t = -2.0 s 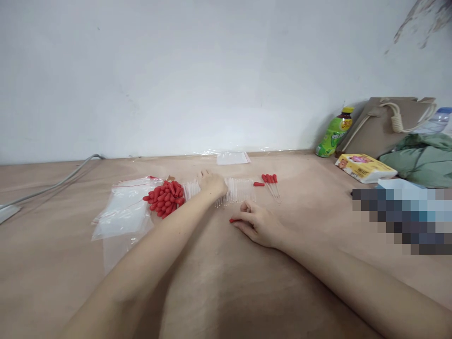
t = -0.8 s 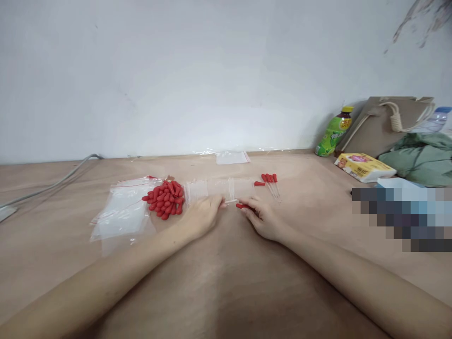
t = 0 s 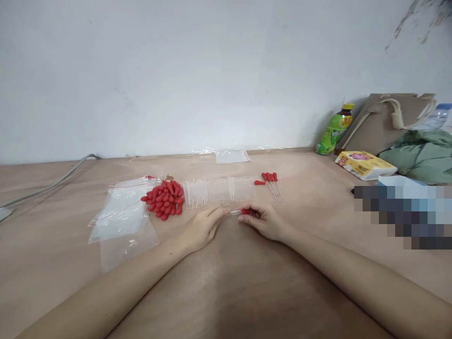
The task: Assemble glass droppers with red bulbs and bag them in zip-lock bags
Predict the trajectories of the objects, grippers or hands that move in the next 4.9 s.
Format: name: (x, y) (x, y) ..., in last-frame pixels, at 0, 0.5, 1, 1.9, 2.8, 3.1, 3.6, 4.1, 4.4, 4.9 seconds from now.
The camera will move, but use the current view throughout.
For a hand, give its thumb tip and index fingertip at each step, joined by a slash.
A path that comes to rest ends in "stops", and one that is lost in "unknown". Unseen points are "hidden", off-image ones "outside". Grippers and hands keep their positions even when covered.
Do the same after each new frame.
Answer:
red rubber bulb: (246, 212) (244, 216) (242, 216) (243, 217) (243, 216) (243, 216) (243, 217) (244, 218) (245, 215) (277, 161)
clear glass dropper tube: (230, 213) (230, 217) (229, 216) (229, 219) (227, 218) (228, 219) (228, 220) (228, 220) (229, 218) (270, 183)
left hand: (220, 218)/(231, 214) (218, 220)/(236, 216) (222, 219)/(232, 216) (227, 221)/(233, 219) (225, 219)/(228, 225) (226, 218)/(226, 227) (226, 219)/(228, 224) (226, 220)/(228, 228) (227, 218)/(228, 224) (231, 227)/(235, 218)
right hand: (240, 218)/(238, 215) (244, 221)/(238, 221) (241, 220)/(237, 218) (238, 222)/(235, 222) (241, 222)/(236, 217) (242, 222)/(237, 218) (237, 222)/(232, 219) (240, 224)/(234, 219) (239, 223)/(234, 217) (270, 166)/(269, 160)

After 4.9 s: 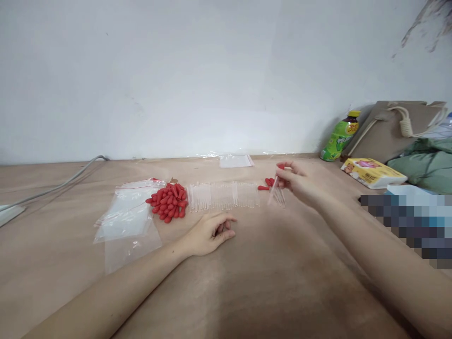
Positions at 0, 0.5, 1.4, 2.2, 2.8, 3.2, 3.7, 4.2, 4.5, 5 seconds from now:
red rubber bulb: (281, 167) (277, 181) hidden (278, 181) stops
clear glass dropper tube: (273, 188) (282, 194) hidden (283, 195) stops
red rubber bulb: (263, 188) (263, 188) (263, 180) (255, 220) (252, 212) (246, 215) (246, 221) (246, 225) (246, 227) (248, 220)
clear glass dropper tube: hidden hidden hidden hidden (231, 192) (225, 219) (230, 222) (231, 226) (231, 227) (232, 222)
left hand: (233, 232)/(238, 223) (234, 232)/(237, 229) (231, 226)/(233, 224) (239, 190)/(232, 192) (230, 185)/(227, 189) (218, 223)/(226, 220) (225, 224)/(232, 222) (227, 230)/(236, 227) (227, 230)/(238, 228) (224, 224)/(228, 222)
right hand: (274, 172)/(273, 165) (274, 179)/(273, 175) (262, 184)/(261, 185) (250, 224)/(252, 226) (250, 215)/(247, 203) (244, 219)/(242, 218) (244, 226)/(239, 223) (246, 230)/(240, 228) (244, 232)/(240, 231) (247, 225)/(244, 224)

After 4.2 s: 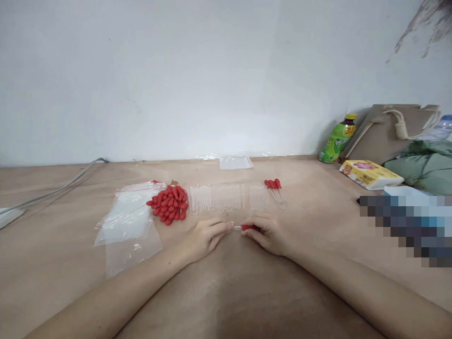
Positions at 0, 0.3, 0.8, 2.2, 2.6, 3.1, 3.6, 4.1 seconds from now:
red rubber bulb: (247, 227) (246, 229) (249, 222) (271, 169) (275, 177) (274, 180) stops
clear glass dropper tube: (232, 228) (232, 229) (233, 223) (279, 188) (282, 191) hidden hidden hidden
left hand: (228, 231)/(236, 228) (228, 232)/(238, 230) (225, 226)/(229, 223) (229, 236)/(234, 226) (228, 234)/(234, 232) stops
right hand: (246, 231)/(240, 230) (245, 233)/(241, 233) (247, 226)/(244, 226) (268, 171)/(266, 170) (271, 179)/(272, 177) (269, 190)/(274, 196) (262, 196)/(266, 202) (261, 196)/(265, 204)

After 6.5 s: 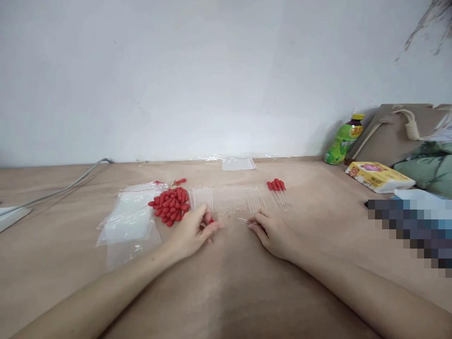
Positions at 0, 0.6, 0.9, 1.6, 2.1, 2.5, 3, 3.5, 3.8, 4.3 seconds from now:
red rubber bulb: (209, 220) (222, 224) (222, 222) (225, 229) (223, 230) (224, 230) (224, 229) (224, 228) (259, 180) (274, 183)
clear glass dropper tube: (248, 221) (242, 216) (239, 223) (239, 229) (240, 228) (240, 230) (240, 229) (240, 229) (272, 190) (280, 196)
left hand: (221, 222)/(207, 223) (228, 227)/(230, 225) (229, 227)/(230, 226) (227, 230)/(231, 234) (229, 234)/(231, 236) (230, 234)/(232, 232) (228, 233)/(232, 231) (228, 234)/(232, 229) (226, 235)/(230, 219) (225, 233)/(230, 229)
right hand: (253, 225)/(249, 226) (248, 221)/(242, 217) (245, 228)/(239, 222) (244, 231)/(238, 234) (246, 230)/(234, 231) (241, 232)/(235, 233) (241, 230)/(239, 234) (242, 231)/(240, 234) (272, 193)/(272, 198) (276, 193)/(282, 201)

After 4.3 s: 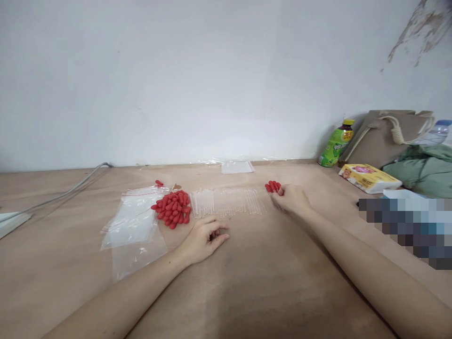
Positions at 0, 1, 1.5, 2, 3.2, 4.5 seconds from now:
red rubber bulb: (159, 183) (159, 183) hidden hidden (210, 209) (224, 228)
clear glass dropper tube: hidden (265, 200) (258, 205) (255, 210) (250, 209) (240, 229)
right hand: (275, 195)/(280, 203) (268, 199)/(270, 205) (261, 204)/(263, 208) (259, 212)/(261, 216) (259, 215)/(256, 212) (247, 232)/(239, 229)

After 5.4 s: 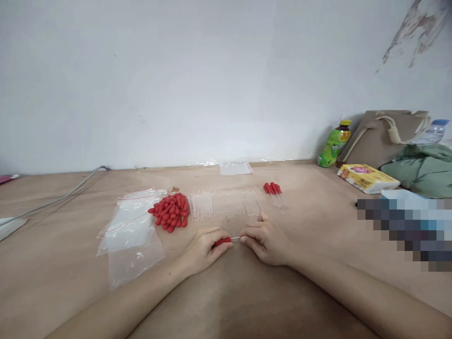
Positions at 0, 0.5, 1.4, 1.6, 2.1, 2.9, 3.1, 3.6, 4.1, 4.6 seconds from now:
red rubber bulb: (224, 241) (225, 243) (247, 201) (270, 181) (263, 188) stops
clear glass dropper tube: (241, 239) (240, 242) (262, 210) (280, 190) hidden hidden hidden (269, 202) stops
red rubber bulb: hidden hidden hidden hidden hidden hidden hidden (186, 202) (201, 216) (220, 234)
clear glass dropper tube: hidden hidden hidden hidden hidden (257, 202) (255, 200) (244, 214) (247, 211) (240, 220)
left hand: (231, 242)/(231, 245) (232, 244)/(233, 246) (223, 239)/(228, 227) (223, 239)/(227, 234) (223, 239)/(227, 234) (223, 235)/(226, 232) (199, 208)/(196, 212) (186, 205)/(182, 210) (205, 234)/(209, 243) (219, 234)/(224, 236)
right hand: (244, 238)/(244, 245) (242, 240)/(243, 249) (262, 211)/(261, 217) (273, 187)/(280, 197) (266, 195)/(269, 199) (261, 200)/(261, 194) (259, 197)/(261, 196) (252, 217)/(254, 220) (254, 214)/(249, 216) (248, 224)/(239, 218)

